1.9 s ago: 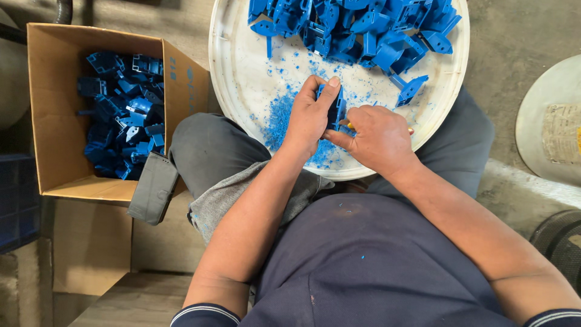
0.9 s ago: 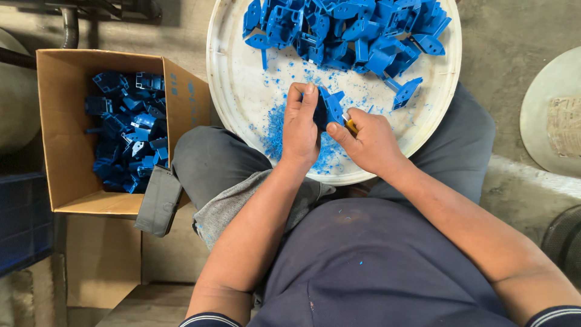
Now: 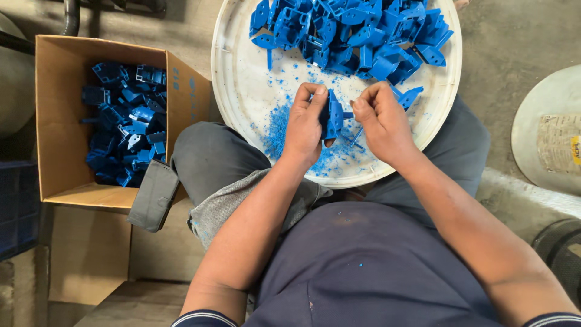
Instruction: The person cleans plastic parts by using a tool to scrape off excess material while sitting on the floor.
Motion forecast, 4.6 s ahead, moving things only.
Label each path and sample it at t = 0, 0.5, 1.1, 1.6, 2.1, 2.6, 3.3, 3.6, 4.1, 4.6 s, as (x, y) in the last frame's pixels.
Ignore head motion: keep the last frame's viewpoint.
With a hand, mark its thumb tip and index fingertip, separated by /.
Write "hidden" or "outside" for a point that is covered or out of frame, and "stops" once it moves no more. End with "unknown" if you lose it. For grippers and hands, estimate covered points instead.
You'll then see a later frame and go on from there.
yellow utility knife: hidden hidden (352, 122) (350, 124) (349, 124) (349, 124) (351, 122) (350, 122) (348, 133) (363, 119)
left hand: (321, 86)/(325, 95) (326, 89)/(328, 98) (326, 85)/(321, 92) (327, 88)/(321, 96) (327, 88)/(321, 98) (328, 88)/(322, 98) (327, 86)/(322, 97) (329, 86)/(322, 98) (336, 90)/(326, 96) (325, 95)/(327, 91)
right hand: (357, 101)/(361, 103) (348, 110)/(358, 111) (327, 144)/(345, 119) (327, 139)/(346, 123) (326, 139)/(345, 122) (327, 139)/(345, 121) (327, 138)/(347, 122) (327, 138)/(347, 122) (325, 144)/(349, 137) (335, 129)/(354, 119)

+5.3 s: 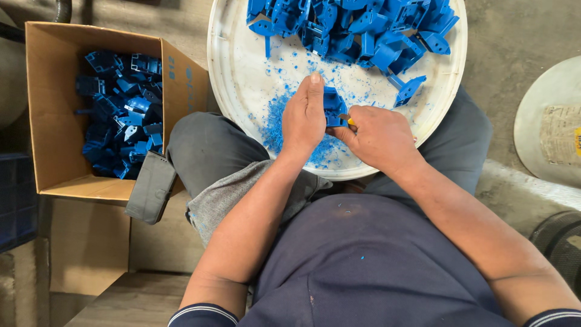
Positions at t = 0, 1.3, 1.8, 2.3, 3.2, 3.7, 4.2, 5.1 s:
blue plastic housing part: (333, 107) (355, 105) (352, 87) (348, 62) (297, 59) (318, 61) (337, 76) (310, 79)
yellow utility knife: (351, 122) (377, 128) (366, 123) (353, 117) (348, 96) (359, 108) (354, 107) (336, 114)
left hand: (314, 76)/(325, 90) (451, 316)/(448, 266) (438, 217)/(427, 144) (333, 57)/(327, 48) (289, 27)/(283, 23) (314, 35)/(310, 34) (331, 55)/(325, 56) (306, 60)/(299, 60)
right hand: (331, 134)/(355, 128) (363, 104)/(365, 109) (364, 100)/(363, 106) (352, 56)/(343, 63) (352, 103)/(345, 73) (374, 125)/(363, 96) (358, 120)/(352, 94) (344, 133)/(338, 105)

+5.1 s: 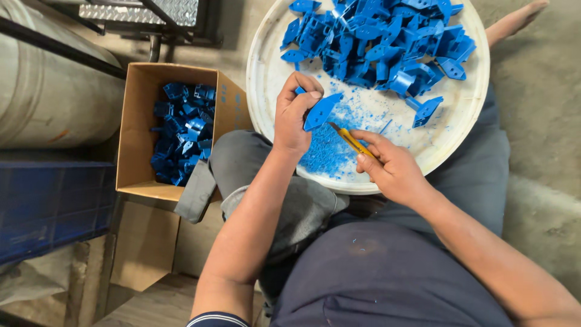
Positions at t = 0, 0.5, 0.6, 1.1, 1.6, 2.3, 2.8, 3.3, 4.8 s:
blue plastic housing part: (320, 111) (328, 119) (331, 120) (332, 118) (333, 118) (335, 116) (339, 115) (339, 115) (342, 119)
left hand: (316, 96)/(311, 96) (323, 103)/(315, 106) (325, 104)/(317, 107) (322, 102)/(318, 104) (329, 102)/(325, 98) (330, 98)/(324, 104) (331, 99)/(324, 107) stops
right hand: (360, 158)/(354, 133) (351, 159)/(342, 140) (352, 158)/(342, 140) (358, 152)/(351, 133) (355, 157)/(349, 135) (364, 151)/(357, 133) (359, 154)/(351, 136) (360, 155)/(354, 136) (372, 157)/(348, 137)

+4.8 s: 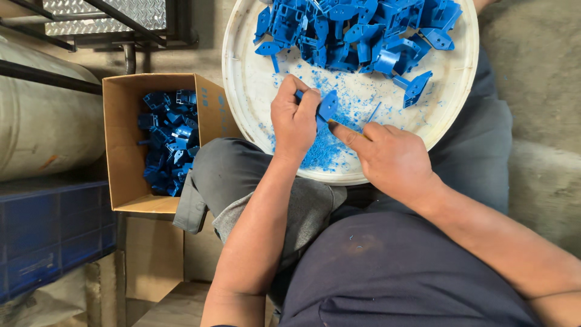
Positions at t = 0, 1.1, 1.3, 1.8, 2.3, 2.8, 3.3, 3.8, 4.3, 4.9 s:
blue plastic housing part: (326, 107) (335, 124) (336, 126) (336, 127) (336, 128) (332, 122) (325, 115) (292, 112) (293, 118) (347, 130)
yellow utility knife: (336, 125) (347, 133) (351, 135) (351, 136) (349, 136) (346, 146) (356, 142) (325, 122) (351, 117) (365, 109)
left hand: (314, 90)/(308, 99) (332, 106)/(322, 109) (334, 107)/(324, 111) (334, 109)/(325, 112) (333, 110)/(324, 112) (325, 103)/(318, 108) (318, 98)/(310, 106) (284, 94)/(283, 97) (297, 119)/(296, 107) (362, 156)/(346, 111)
right hand: (362, 145)/(334, 127) (362, 139)/(350, 127) (363, 141)/(351, 128) (361, 141)/(350, 131) (361, 142)/(351, 131) (360, 149)/(347, 145) (361, 153)/(359, 136) (335, 142)/(332, 122) (350, 134)/(350, 110) (362, 128)/(359, 132)

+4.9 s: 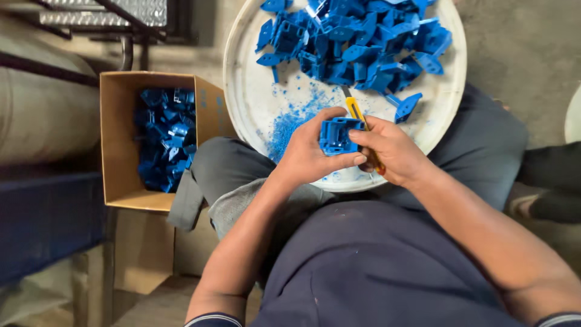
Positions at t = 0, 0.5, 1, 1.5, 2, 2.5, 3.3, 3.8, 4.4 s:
blue plastic housing part: (340, 136) (323, 155) (326, 158) (325, 155) (324, 157) (325, 154) (324, 149) (326, 154) (328, 154)
yellow utility knife: (358, 116) (344, 165) (343, 168) (342, 162) (341, 167) (342, 157) (359, 152) (352, 160) (352, 160)
left hand: (355, 163)/(340, 118) (341, 182)/(331, 144) (341, 185)/(337, 154) (347, 175)/(338, 146) (343, 181)/(338, 151) (351, 169)/(335, 142) (350, 170)/(332, 135) (350, 178)/(337, 141) (352, 178)/(340, 141)
right hand: (355, 135)/(352, 138) (352, 172)/(346, 160) (351, 176)/(350, 164) (354, 171)/(349, 155) (349, 174)/(348, 162) (354, 166)/(349, 152) (365, 160)/(361, 153) (356, 168)/(356, 155) (356, 168)/(358, 156)

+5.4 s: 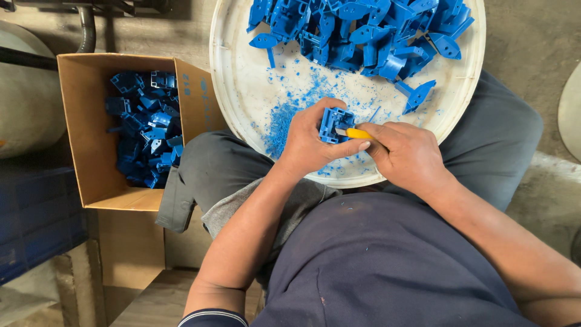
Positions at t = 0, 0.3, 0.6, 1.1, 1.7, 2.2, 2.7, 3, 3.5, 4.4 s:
left hand: (366, 145)/(347, 112) (366, 138)/(344, 111) (358, 140)/(345, 108) (355, 142)/(346, 109) (357, 138)/(344, 108) (355, 135)/(342, 106) (351, 135)/(349, 108) (352, 136)/(350, 109) (351, 139)/(350, 113) (367, 137)/(344, 107)
right hand: (364, 143)/(361, 127) (367, 137)/(361, 123) (368, 135)/(365, 126) (362, 141)/(364, 131) (360, 139)/(358, 128) (370, 129)/(365, 122) (368, 130)/(368, 125) (365, 132)/(367, 131) (364, 134)/(367, 127) (371, 129)/(365, 118)

